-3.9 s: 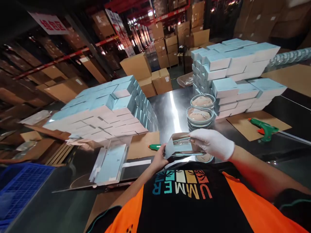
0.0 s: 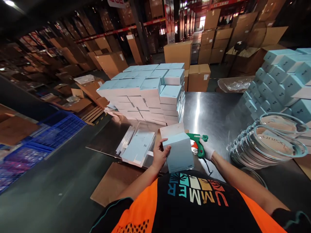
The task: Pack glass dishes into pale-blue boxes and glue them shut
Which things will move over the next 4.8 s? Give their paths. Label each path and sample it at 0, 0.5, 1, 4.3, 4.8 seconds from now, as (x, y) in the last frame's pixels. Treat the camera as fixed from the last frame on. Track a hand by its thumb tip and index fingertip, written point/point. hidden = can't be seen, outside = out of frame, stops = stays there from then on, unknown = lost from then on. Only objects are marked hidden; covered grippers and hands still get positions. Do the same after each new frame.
pale-blue box: (178, 150) (182, 148) (181, 148) (168, 85) (168, 85)
left hand: (170, 145)/(167, 140) (173, 144)/(171, 138) (178, 147)/(180, 142) (143, 143)/(140, 137) (137, 137)/(140, 131)
right hand: (195, 137)/(193, 143) (193, 131)/(188, 131) (191, 147)/(189, 144) unknown

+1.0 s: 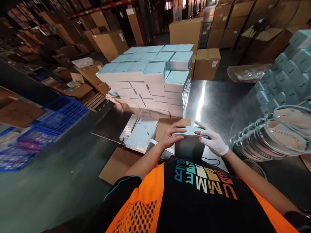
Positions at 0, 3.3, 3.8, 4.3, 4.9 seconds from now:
green hot glue gun: hidden hidden (206, 138) (225, 150) (210, 143)
pale-blue box: (189, 140) (177, 70) stops
pale-blue box: hidden (160, 140) (156, 136) (184, 134) (184, 141)
left hand: (184, 138)/(186, 133) (148, 133)/(144, 126) (142, 126)/(144, 120) (180, 135)/(178, 125) (184, 142)/(182, 130)

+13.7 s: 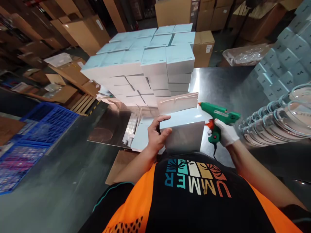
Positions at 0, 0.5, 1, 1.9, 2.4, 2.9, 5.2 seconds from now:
green hot glue gun: (219, 118) hidden hidden (201, 133) stops
pale-blue box: (182, 128) (181, 129) (189, 131) (186, 129) (198, 114) (207, 100) (207, 100)
left hand: (171, 129)/(168, 118) (167, 122)/(166, 115) (182, 127)/(174, 113) (180, 121)/(178, 112) (159, 134)/(153, 131) (179, 144)/(177, 134) unknown

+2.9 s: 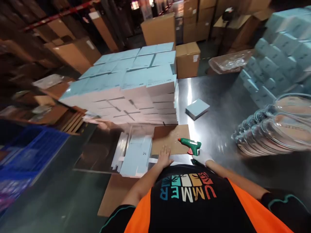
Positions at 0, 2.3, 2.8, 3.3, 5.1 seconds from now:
pale-blue box: (197, 109) (197, 109) (192, 110) (186, 118) (186, 124)
pale-blue box: hidden (134, 153) (134, 153) (134, 153) (178, 164)
right hand: (191, 147)/(191, 145) (216, 156)/(214, 155) (190, 120)/(189, 118) (193, 134)/(190, 128) unknown

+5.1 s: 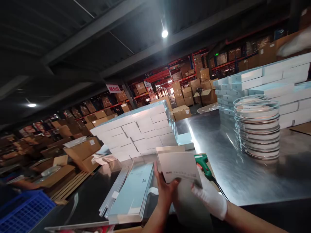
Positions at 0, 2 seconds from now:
green hot glue gun: (203, 162) (205, 144)
pale-blue box: (184, 181) (175, 178)
left hand: (177, 177)/(156, 162) (156, 169)/(156, 164)

